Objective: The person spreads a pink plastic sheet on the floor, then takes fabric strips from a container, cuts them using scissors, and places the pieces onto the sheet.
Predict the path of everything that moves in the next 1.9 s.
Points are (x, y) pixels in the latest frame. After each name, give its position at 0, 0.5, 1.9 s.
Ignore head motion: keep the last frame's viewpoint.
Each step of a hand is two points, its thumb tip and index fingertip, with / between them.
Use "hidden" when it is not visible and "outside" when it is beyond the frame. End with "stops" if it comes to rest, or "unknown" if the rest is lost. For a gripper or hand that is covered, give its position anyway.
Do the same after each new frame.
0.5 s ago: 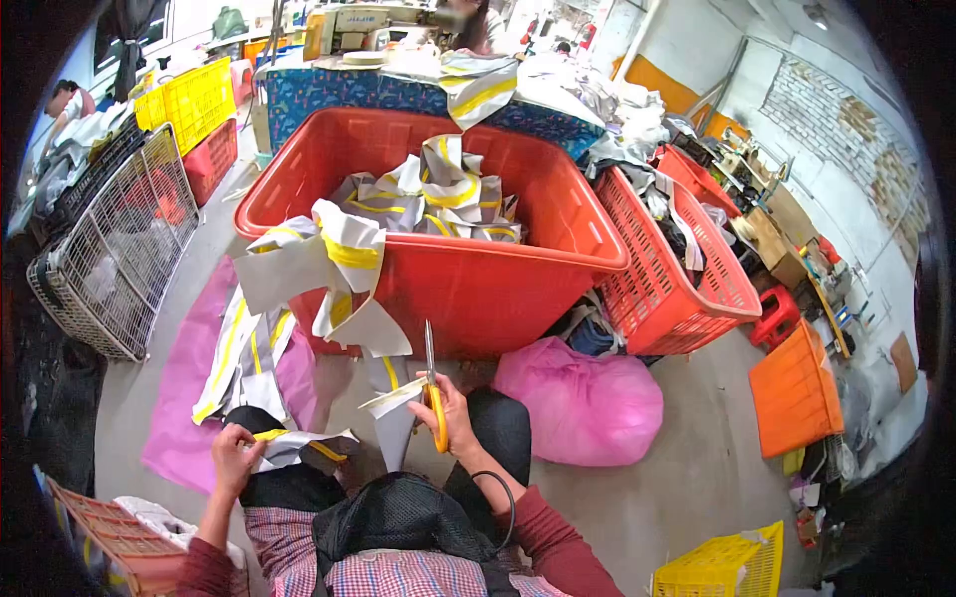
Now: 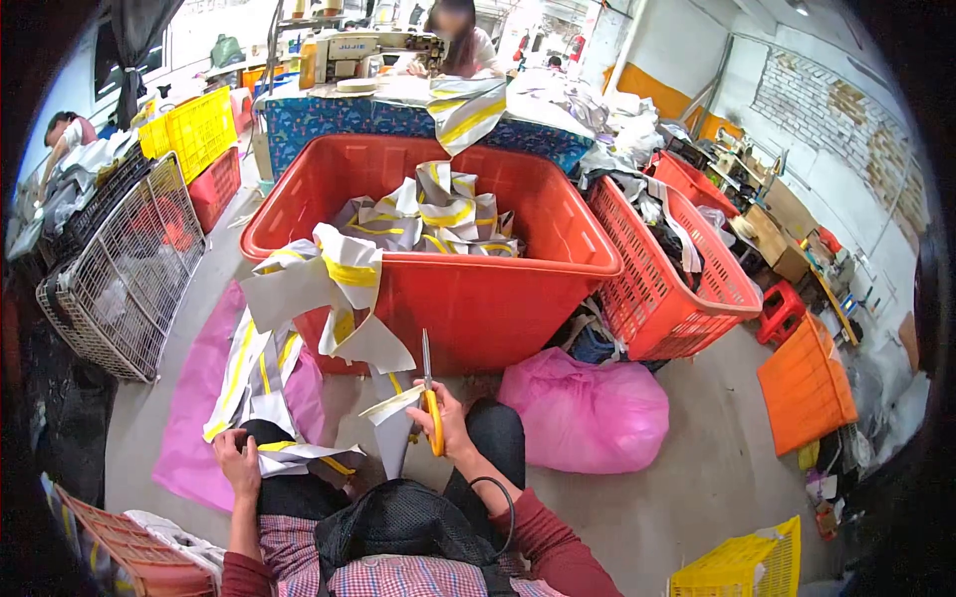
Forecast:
yellow-handled scissors: (430, 396) (438, 394) (465, 380)
gray fabric piece with yellow stripe: (393, 422) (395, 422) (411, 398)
left hand: (248, 441)/(240, 435) (246, 442)/(240, 439) (268, 485)/(256, 455)
right hand: (406, 410)/(416, 382) (412, 407)/(424, 379) (440, 382)/(451, 365)

